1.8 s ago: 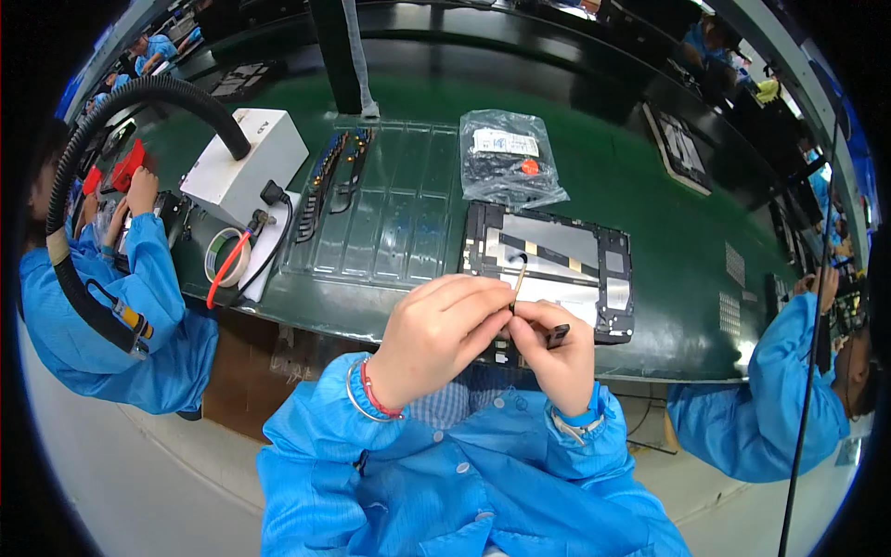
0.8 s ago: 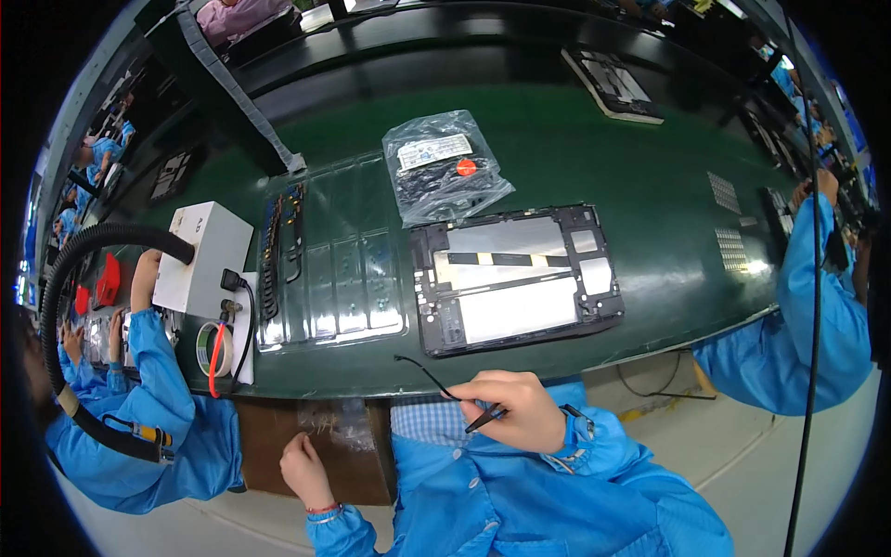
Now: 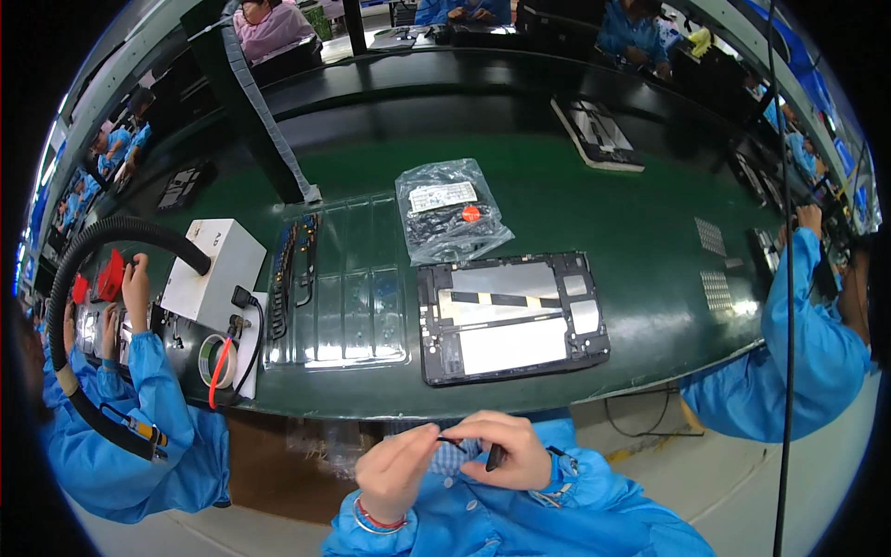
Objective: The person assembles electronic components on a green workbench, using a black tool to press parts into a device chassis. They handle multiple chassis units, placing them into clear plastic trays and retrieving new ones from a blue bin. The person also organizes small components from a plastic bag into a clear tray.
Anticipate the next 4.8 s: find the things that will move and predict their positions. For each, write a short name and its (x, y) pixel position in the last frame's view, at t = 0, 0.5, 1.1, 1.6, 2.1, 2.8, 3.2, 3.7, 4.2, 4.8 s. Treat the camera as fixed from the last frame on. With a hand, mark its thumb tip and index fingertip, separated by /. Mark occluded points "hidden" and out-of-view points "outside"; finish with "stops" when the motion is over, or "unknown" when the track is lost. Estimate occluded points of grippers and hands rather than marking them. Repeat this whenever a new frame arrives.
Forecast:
black tweezers: (494, 457) (499, 485) (501, 483) (552, 465) (665, 380) (523, 295) (527, 299) (595, 237) (620, 248) (590, 250)
thin black flex cable: (450, 441) (447, 454) (458, 448) (502, 446) (602, 392) (511, 266) (513, 263) (551, 250) (553, 265) (547, 265)
left hand: (433, 441)/(433, 427) (439, 451)/(439, 442) (410, 416)/(412, 408) (351, 228)/(351, 228) (380, 203)/(375, 182) (501, 275)/(498, 219) (500, 275)/(507, 224) (496, 286)/(516, 253) (492, 281)/(511, 268) (493, 281)/(508, 274)
right hand: (460, 455)/(450, 436) (457, 463)/(453, 451) (468, 452)/(467, 439) (511, 442)/(513, 433) (625, 360)/(624, 353) (529, 278)/(523, 265) (527, 271)/(522, 265) (579, 238)/(580, 229) (586, 260)/(583, 249) (579, 267)/(581, 259)

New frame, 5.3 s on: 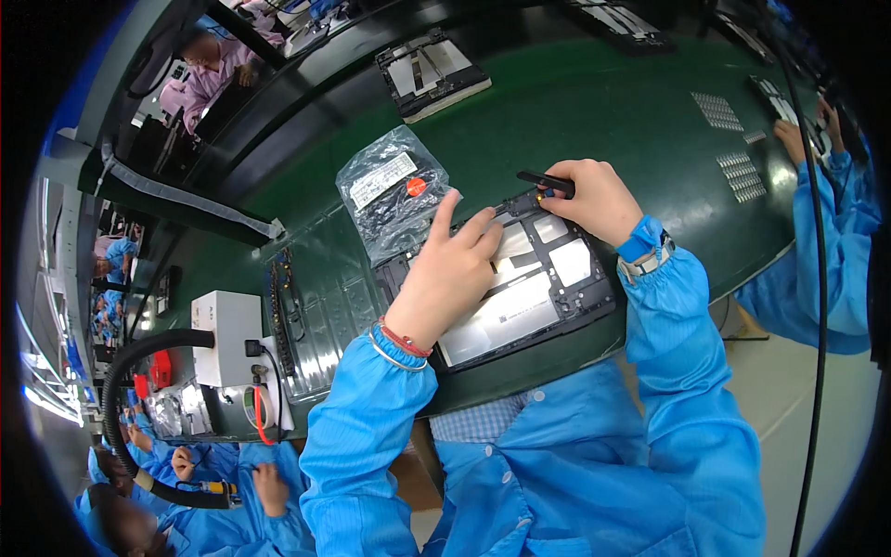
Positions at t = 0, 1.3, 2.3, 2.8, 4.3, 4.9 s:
black tweezers: (546, 181) (506, 227) (494, 268) hidden (553, 238) (720, 222)
black and silver tablet chassis: (501, 278) (480, 290) (470, 317) (487, 231) (457, 295) (546, 228)
left hand: (481, 258)/(484, 249) (497, 389)/(496, 356) (503, 381)/(513, 366) (533, 373)/(474, 267) (444, 403)/(434, 379) (471, 405)/(455, 361)
right hand: (549, 200)/(550, 186) (524, 238)/(489, 230) (511, 258)/(491, 250) (483, 201)/(446, 150) (560, 244)/(543, 205) (686, 232)/(673, 209)

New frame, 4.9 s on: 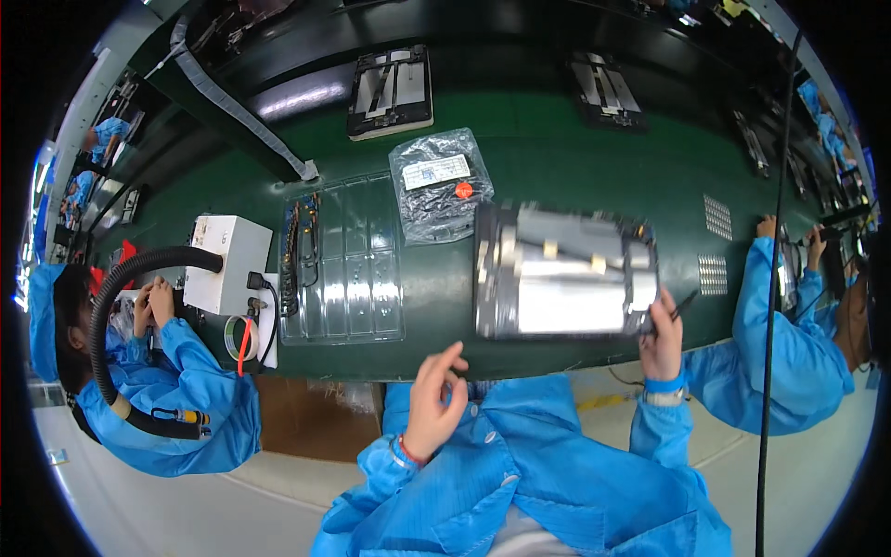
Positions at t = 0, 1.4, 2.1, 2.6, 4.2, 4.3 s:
black tweezers: (681, 305) (539, 109) (551, 232) (487, 227) hidden hidden
black and silver tablet chassis: (565, 272) (475, 80) (361, 111) stops
black and silver tablet chassis: (606, 92) (606, 92) (606, 92) (606, 92) (528, 58) (535, 61)
left hand: (461, 381)/(460, 345) (458, 349)/(466, 335) (458, 341)/(463, 330) (461, 352)/(472, 341) (465, 340)/(468, 329) (465, 342)/(469, 332)
right hand: (654, 303)/(650, 281) (529, 107)/(537, 102) (548, 235)/(548, 228) (491, 231)/(481, 208) (585, 73)/(582, 52) (590, 78)/(588, 57)

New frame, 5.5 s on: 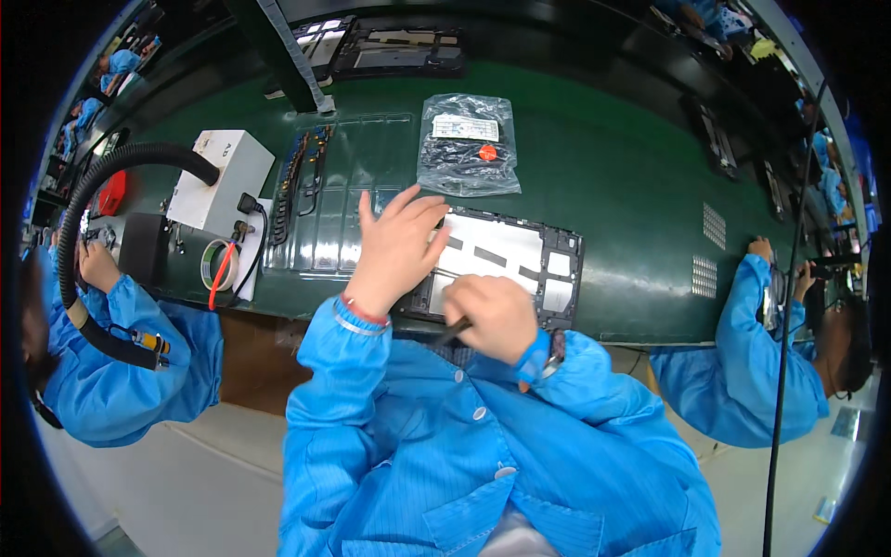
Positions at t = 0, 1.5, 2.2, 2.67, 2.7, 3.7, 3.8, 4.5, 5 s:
black tweezers: (451, 331) (525, 183) (564, 284) (568, 304) (569, 305) (216, 337) (218, 327) (573, 208) (541, 221)
left hand: (443, 228)/(441, 211) (477, 211)/(474, 203) (498, 284)/(502, 263) (485, 290)/(503, 271) (485, 291)/(503, 273) (202, 365)/(200, 344) (203, 367)/(202, 356) (443, 259)/(444, 230) (497, 232)/(500, 205)
right hand: (454, 302)/(453, 289) (503, 183)/(503, 172) (557, 295)/(549, 265) (549, 317)/(551, 285) (550, 318)/(553, 287) (203, 342)/(202, 344) (199, 349)/(197, 352) (545, 208)/(542, 199) (520, 222)/(520, 216)

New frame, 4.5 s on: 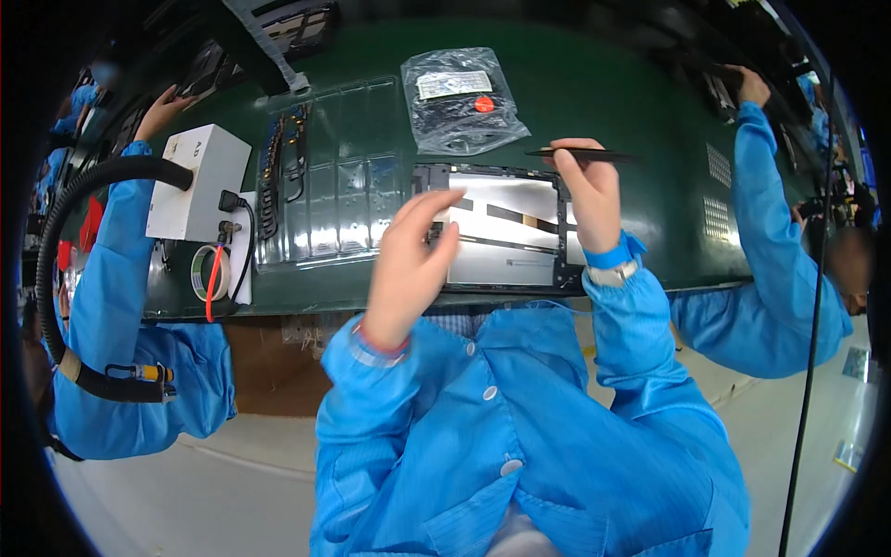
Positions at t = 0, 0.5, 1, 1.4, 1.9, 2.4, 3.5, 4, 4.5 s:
black tweezers: (582, 153) (546, 171) (552, 170) (544, 173) (565, 170) (590, 247) (573, 239) (559, 245) (572, 290)
thin black flex cable: hidden hidden hidden hidden hidden hidden (409, 151) (476, 232) (502, 251)
left hand: (450, 223)/(446, 191) (501, 187)/(500, 159) (500, 188)/(500, 165) unknown
right hand: (552, 156)/(547, 147) (525, 174)/(523, 168) (531, 172)/(529, 165) (524, 175)/(523, 169) (545, 171)/(543, 166) (586, 249)/(596, 223) (536, 243)/(508, 240) (509, 261)/(494, 251) (522, 292)/(508, 270)

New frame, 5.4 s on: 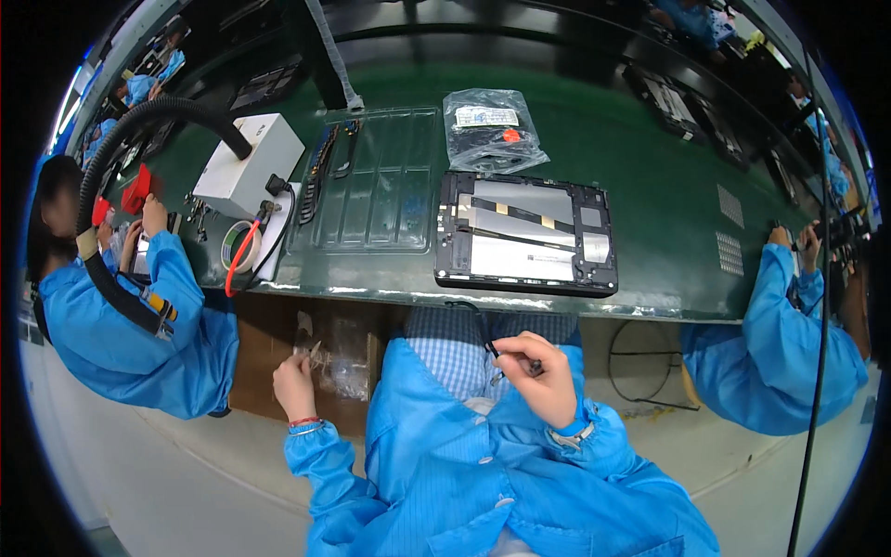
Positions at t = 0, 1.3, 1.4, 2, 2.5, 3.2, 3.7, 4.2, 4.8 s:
black tweezers: (529, 365) (533, 351) (539, 341) (535, 356) (560, 350) (570, 181) (539, 231) (562, 222) (640, 169)
thin black flex cable: (483, 327) (493, 315) (493, 322) (492, 317) (508, 322) (554, 156) (547, 186) (544, 195) (576, 185)
left hand: (303, 357)/(300, 355) (476, 326)/(481, 312) (478, 322)/(486, 306) (476, 314)/(480, 302) (377, 199)/(376, 196) (528, 156)/(530, 150) (512, 182)/(520, 164) (513, 195)/(534, 173) (511, 196)/(531, 178)
right hand: (499, 364)/(492, 344) (490, 343)/(491, 321) (492, 334)/(492, 314) (493, 334)/(494, 314) (515, 331)/(516, 317) (573, 176)/(562, 159) (553, 210)/(541, 191) (564, 201)/(558, 184) (607, 181)/(604, 172)

